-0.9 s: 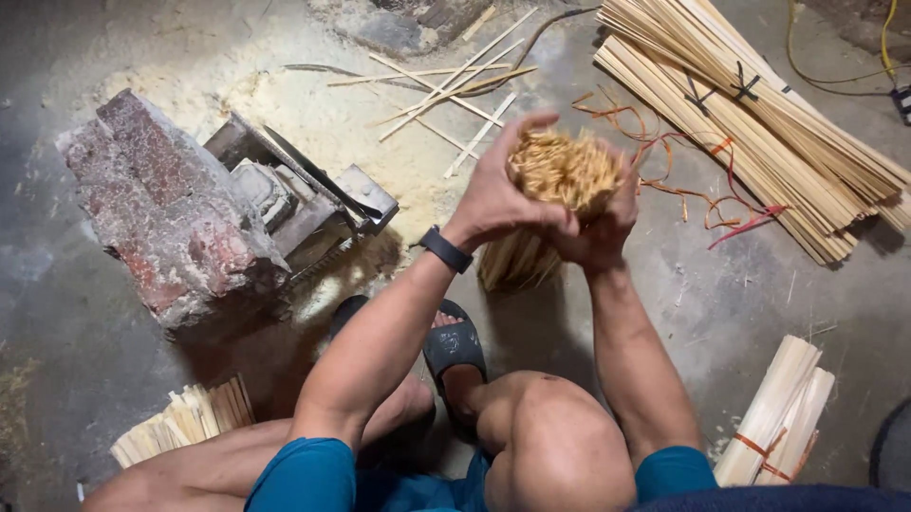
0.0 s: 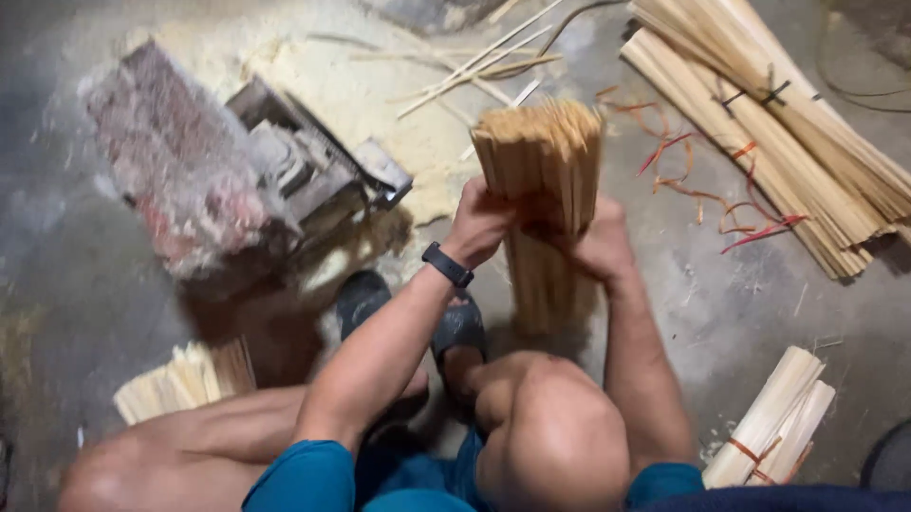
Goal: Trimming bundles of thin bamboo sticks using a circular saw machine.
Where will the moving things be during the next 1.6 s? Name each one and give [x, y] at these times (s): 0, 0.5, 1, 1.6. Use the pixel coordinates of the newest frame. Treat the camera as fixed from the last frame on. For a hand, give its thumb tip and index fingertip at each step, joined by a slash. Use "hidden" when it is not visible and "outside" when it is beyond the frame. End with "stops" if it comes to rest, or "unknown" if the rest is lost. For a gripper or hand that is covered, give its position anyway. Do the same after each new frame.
untied bundle of thin bamboo sticks: [542, 210] [455, 327] [444, 329] [445, 326]
left hand: [539, 208]/[540, 190] [445, 304]/[443, 302] [429, 329]/[378, 312] [460, 325]/[443, 294]
right hand: [530, 229]/[534, 201] [453, 326]/[456, 310] [450, 321]/[467, 310] [459, 327]/[459, 308]

